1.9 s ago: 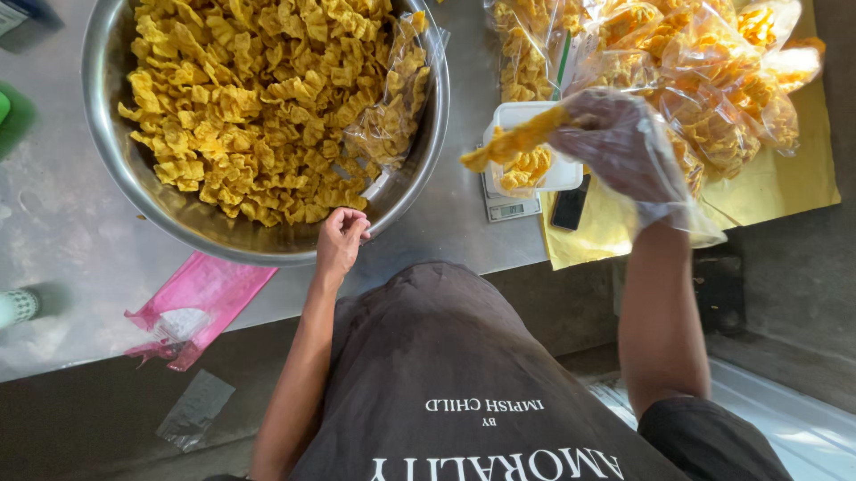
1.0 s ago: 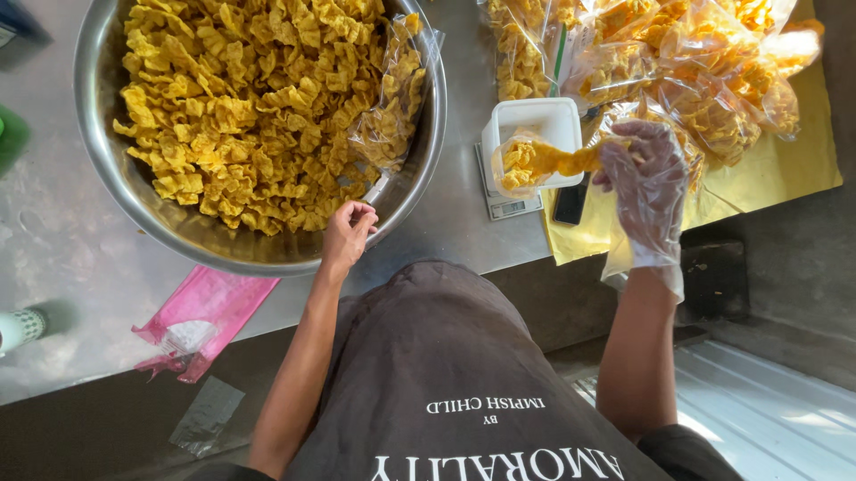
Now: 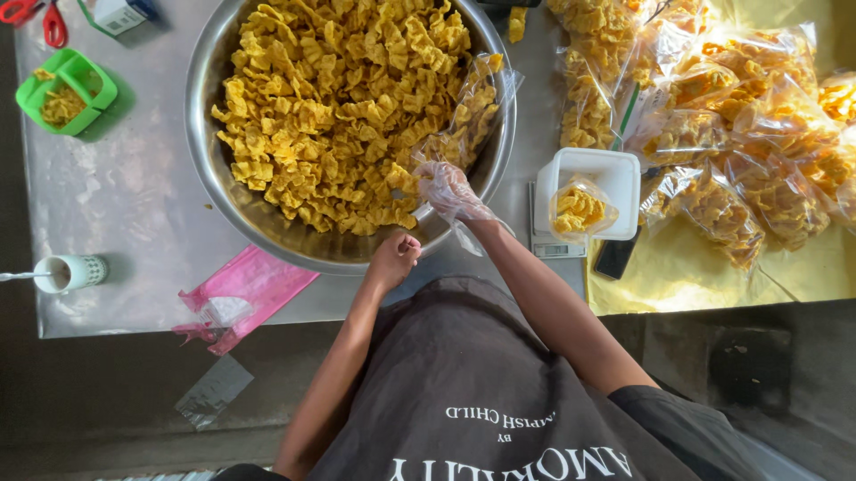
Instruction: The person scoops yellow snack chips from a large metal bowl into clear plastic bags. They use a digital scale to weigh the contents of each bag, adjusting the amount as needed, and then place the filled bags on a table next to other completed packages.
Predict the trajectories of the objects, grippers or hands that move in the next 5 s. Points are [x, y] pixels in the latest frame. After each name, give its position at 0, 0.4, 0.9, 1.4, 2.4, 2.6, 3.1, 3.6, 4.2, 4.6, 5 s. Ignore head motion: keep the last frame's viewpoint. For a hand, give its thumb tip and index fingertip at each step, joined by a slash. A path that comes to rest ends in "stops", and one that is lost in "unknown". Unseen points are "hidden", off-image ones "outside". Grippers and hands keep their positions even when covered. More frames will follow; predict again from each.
clear bag of yellow chips: [580, 208] [580, 208] [580, 208] [580, 208] [625, 70] [601, 55] [559, 31] stops
clear bag of yellow chips: [467, 120] [467, 120] [467, 120] [467, 120] [467, 120] [467, 120] [467, 120] [462, 142] [552, 62] [632, 121] [589, 184]
left hand: [418, 249]/[416, 249] [395, 259]/[394, 261] [382, 262]/[381, 278] [446, 231]/[440, 237] [641, 13]/[618, 40] [590, 59]/[575, 68] [492, 106]/[473, 87] [469, 126]/[462, 119] [541, 91]/[540, 90] [615, 145]/[611, 146] [577, 188]/[577, 176]
right hand: [423, 182]/[421, 176] [437, 215]/[448, 213] [431, 217]/[442, 216] [572, 204]/[601, 196] [675, 277]/[673, 281] [654, 281]/[652, 287] [633, 280]/[634, 283] [610, 292]/[612, 290] [623, 332]/[630, 327] [612, 336]/[618, 331] [608, 335]/[611, 330]

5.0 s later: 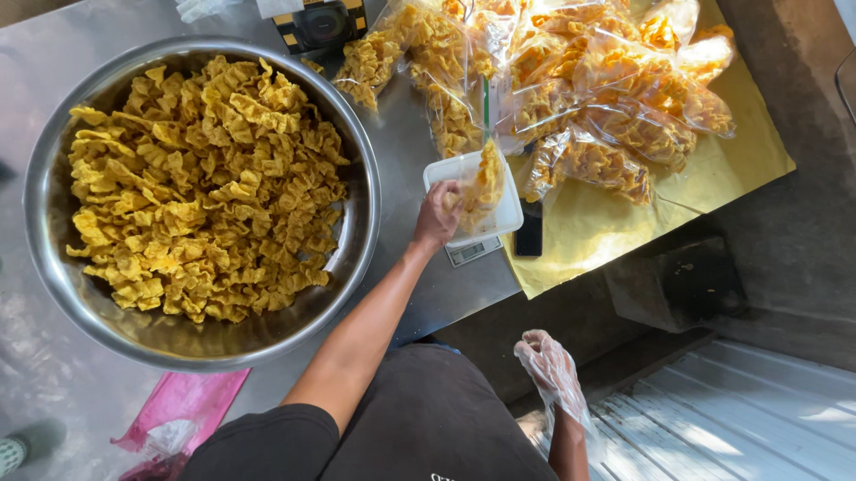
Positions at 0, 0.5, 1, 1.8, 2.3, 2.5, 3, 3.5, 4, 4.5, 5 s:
clear bag of yellow chips: [480, 190] [466, 184] [466, 184] [466, 184] [466, 184] [466, 184] [464, 169] [477, 177] [472, 194] [429, 61] [429, 24]
long yellow chip: hidden hidden hidden hidden [473, 133] [478, 125] [526, 123] [567, 190] [576, 187] [587, 199] [558, 210]
left hand: [461, 202]/[457, 190] [420, 212]/[418, 202] [376, 316]/[378, 314] [370, 287]/[370, 291] [363, 265]/[364, 270] [407, 223]/[403, 227] [470, 134]/[478, 115] [461, 185]/[447, 197] [472, 201]/[478, 187] [414, 5]/outside outside
right hand: [520, 346]/[528, 337] [513, 331]/[521, 320] [506, 323]/[516, 313] [506, 152]/[511, 145] [490, 133]/[501, 133] [498, 125]/[511, 123] [541, 137]/[548, 144] [573, 209]/[577, 212] [589, 210]/[592, 214] [595, 226]/[596, 232] [568, 227]/[571, 234]

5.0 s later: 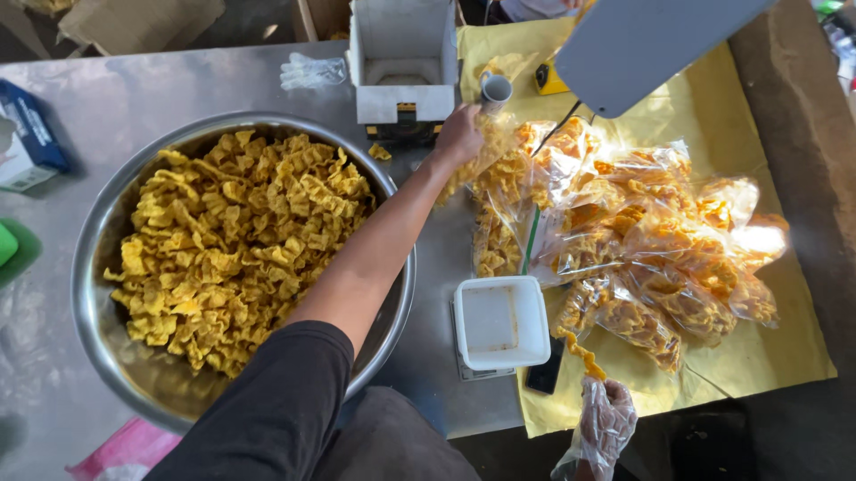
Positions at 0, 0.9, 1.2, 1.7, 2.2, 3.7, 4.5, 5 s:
clear bag of yellow chips: [479, 152] [453, 157] stops
clear plastic bag: hidden hidden hidden hidden [113, 454] [143, 397] [80, 400] outside
long yellow chip: [583, 355] [344, 311] hidden hidden hidden hidden hidden hidden
stack of clear plastic bags: outside outside outside [131, 460] outside outside outside outside
left hand: [474, 125]/[478, 105] [194, 413]/[193, 409] [165, 444]/[162, 443] [179, 430]/[157, 437] [66, 468]/[73, 467] [89, 421]/[112, 432] [44, 430]/[44, 425] [10, 417]/[18, 413]
right hand: [593, 378]/[595, 385] [364, 322]/[383, 317] [311, 380]/[318, 366] [336, 371]/[350, 366] [331, 369]/[344, 360] [311, 377]/[324, 371] [301, 384]/[310, 382] [305, 382]/[313, 379]

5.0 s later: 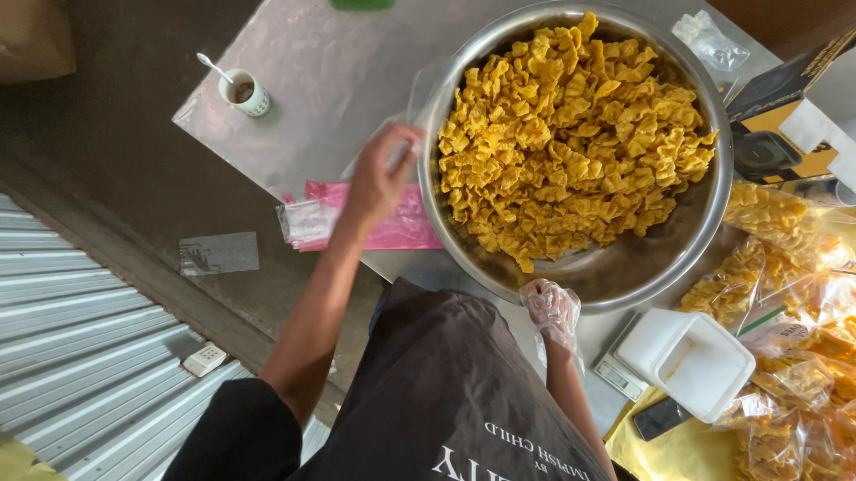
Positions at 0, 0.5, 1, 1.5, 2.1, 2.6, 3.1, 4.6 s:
clear plastic bag: [408, 120] [452, 188] [466, 190] [455, 196] [471, 197] [496, 223] [508, 196] [546, 205]
handful of yellow chips: hidden hidden hidden hidden hidden [567, 185] [626, 192] [611, 212]
left hand: [419, 150]/[421, 151] [453, 224]/[454, 205] [445, 196]/[402, 159] [428, 176]/[424, 177] [476, 175]/[462, 173] [502, 172]/[510, 169] [544, 204]/[552, 189] [540, 223]/[565, 171]
right hand: [530, 290]/[530, 292] [535, 288]/[534, 292] [537, 290]/[535, 291] [544, 279]/[550, 276] [646, 237]/[617, 239] [603, 188]/[577, 177] [697, 198]/[656, 169] [647, 198]/[619, 187]

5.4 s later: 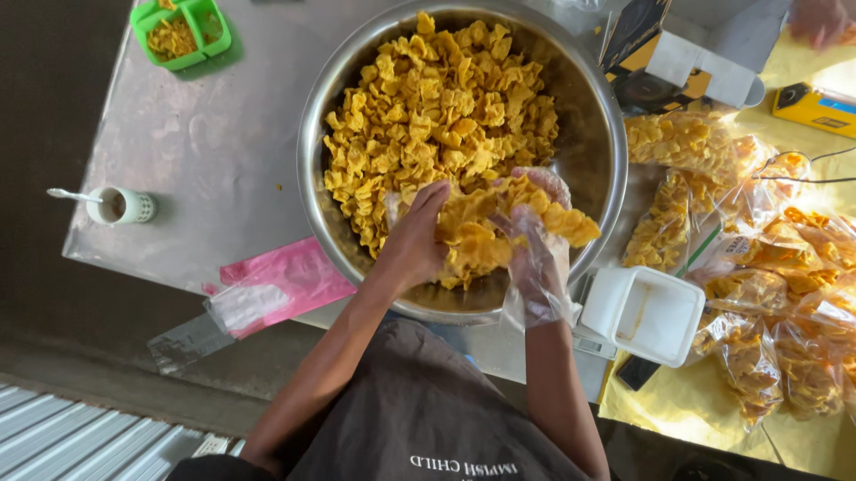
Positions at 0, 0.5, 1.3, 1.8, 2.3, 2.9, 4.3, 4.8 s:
clear plastic bag: [421, 224] [412, 211] [431, 216] [388, 248] [387, 240] [393, 232] stops
handful of yellow chips: [508, 214] [521, 200] [456, 209] hidden hidden hidden hidden hidden
handful of yellow chips: hidden hidden hidden [465, 259] [448, 200] [424, 245] hidden hidden
handful of yellow chips: hidden hidden hidden hidden hidden hidden [499, 187] [449, 215]
left hand: [449, 244]/[447, 179] [431, 234]/[438, 178] [436, 241]/[438, 188] [372, 279]/[370, 215] [381, 262]/[372, 210] [388, 256]/[377, 195] [406, 264]/[400, 201] [428, 258]/[409, 203]
right hand: [520, 211]/[533, 176] [530, 201]/[534, 173] [461, 238]/[483, 183] [488, 232]/[462, 235] [480, 190]/[456, 176] [492, 180]/[484, 179] [545, 167]/[516, 136] [430, 215]/[458, 166]

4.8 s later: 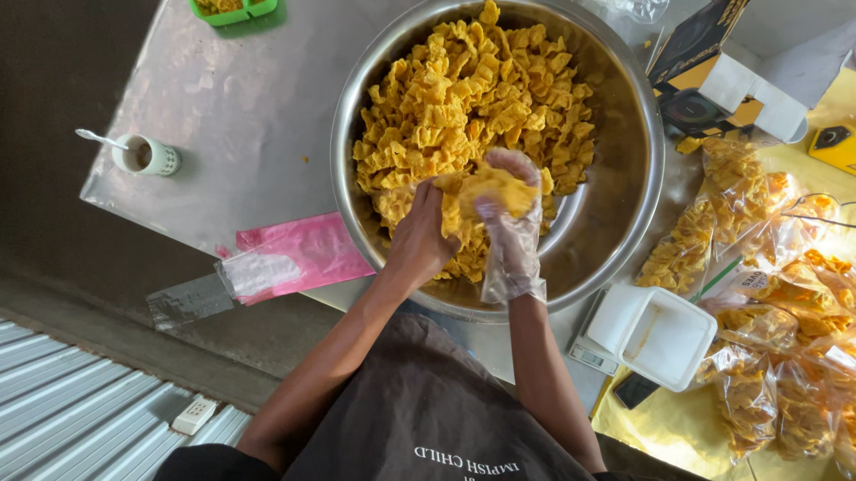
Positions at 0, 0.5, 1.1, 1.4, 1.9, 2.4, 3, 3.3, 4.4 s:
clear plastic bag: [425, 207] [428, 220] [397, 219] [428, 213] [446, 222] [438, 216] [445, 233] [471, 230] [580, 200]
handful of yellow chips: hidden hidden [468, 187] [500, 186] [460, 220] hidden hidden hidden hidden
left hand: [454, 240]/[442, 182] [402, 258]/[396, 193] [394, 257]/[375, 190] [418, 246]/[408, 188] [433, 241]/[429, 187] [412, 222]/[425, 170] [405, 244]/[428, 199] [443, 246]/[460, 198] [556, 174]/[564, 146]
right hand: [473, 191]/[503, 147] [549, 207]/[555, 213] [477, 194]/[467, 188] [531, 176]/[518, 152] [485, 195]/[485, 188] [530, 227]/[528, 230] [480, 250]/[488, 234] [561, 231]/[561, 219] [539, 316]/[545, 305]

